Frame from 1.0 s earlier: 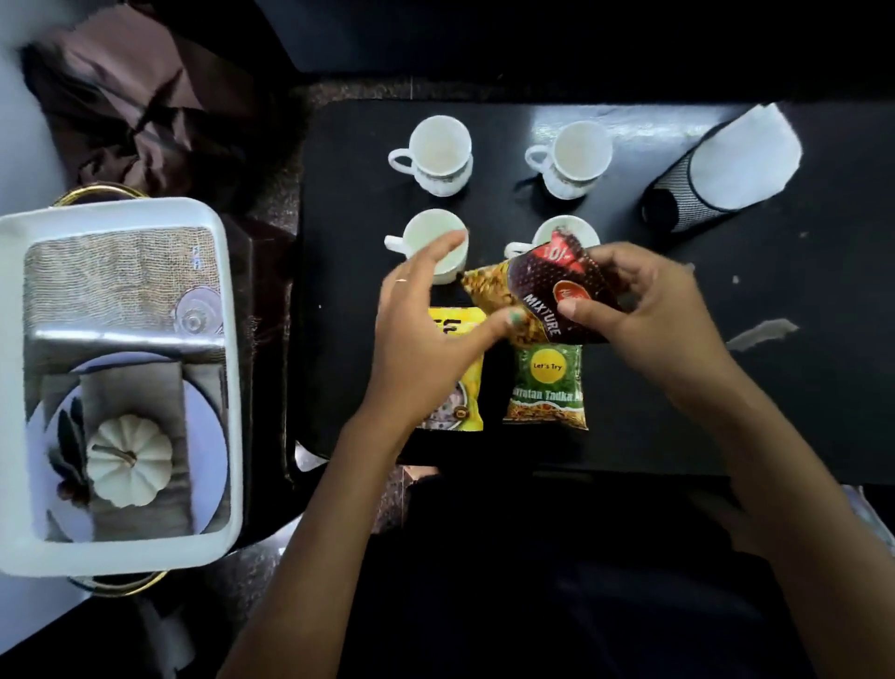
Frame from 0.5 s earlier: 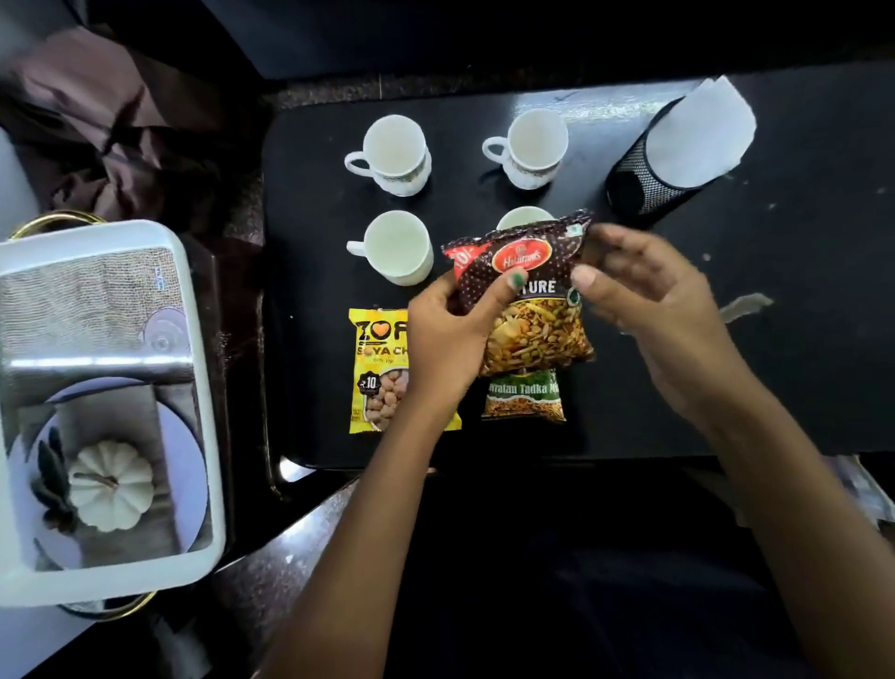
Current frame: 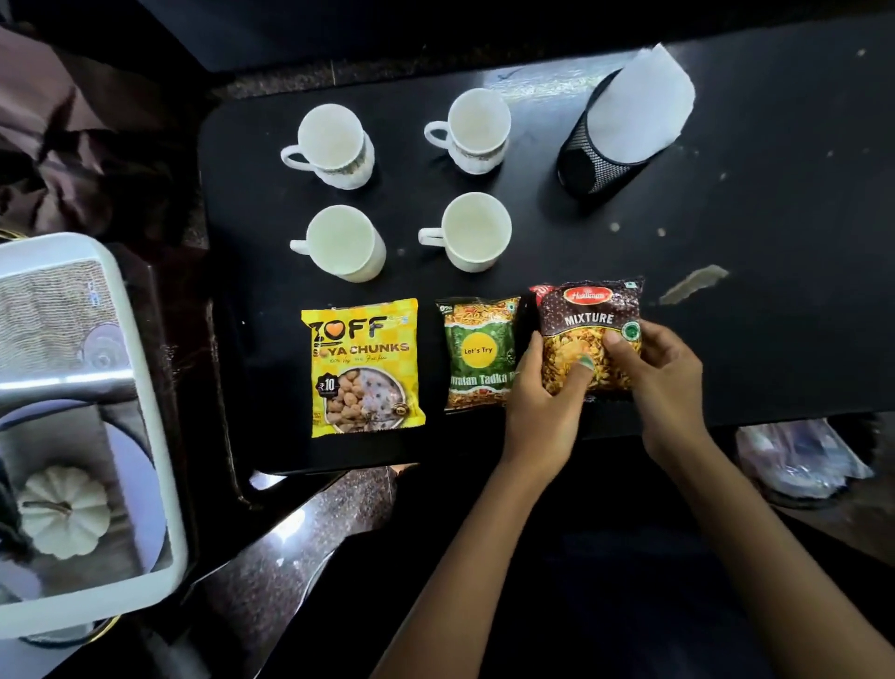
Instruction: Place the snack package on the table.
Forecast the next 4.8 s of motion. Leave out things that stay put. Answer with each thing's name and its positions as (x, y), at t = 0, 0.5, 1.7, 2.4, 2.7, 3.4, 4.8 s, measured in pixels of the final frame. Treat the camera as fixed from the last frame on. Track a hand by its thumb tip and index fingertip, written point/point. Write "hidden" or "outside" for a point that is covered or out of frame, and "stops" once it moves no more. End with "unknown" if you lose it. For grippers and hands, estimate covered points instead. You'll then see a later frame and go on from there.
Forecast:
dark red Mixture snack packet: (589, 337) (584, 343) (580, 346) (576, 343) (548, 342) (536, 342) (534, 339)
yellow soya chunks packet: (364, 367) (364, 367) (357, 369) (350, 371) (347, 372) stops
green Let's Try snack packet: (480, 353) (480, 353) (458, 347) (454, 349) (454, 349) (435, 349) (421, 347)
plain white mug: (475, 232) (475, 232) (475, 232) (475, 232) (475, 232) (475, 232) (493, 225)
left hand: (591, 360)/(543, 327) (566, 369)/(562, 318) (404, 382)/(359, 343) (442, 363)/(414, 312) (439, 364)/(410, 313) (416, 368)/(388, 320) (471, 266)/(444, 227)
right hand: (608, 333)/(616, 318) (583, 346)/(594, 300) (426, 376)/(437, 319) (551, 333)/(577, 288) (515, 329)/(540, 285) (448, 360)/(465, 305) (511, 248)/(535, 194)

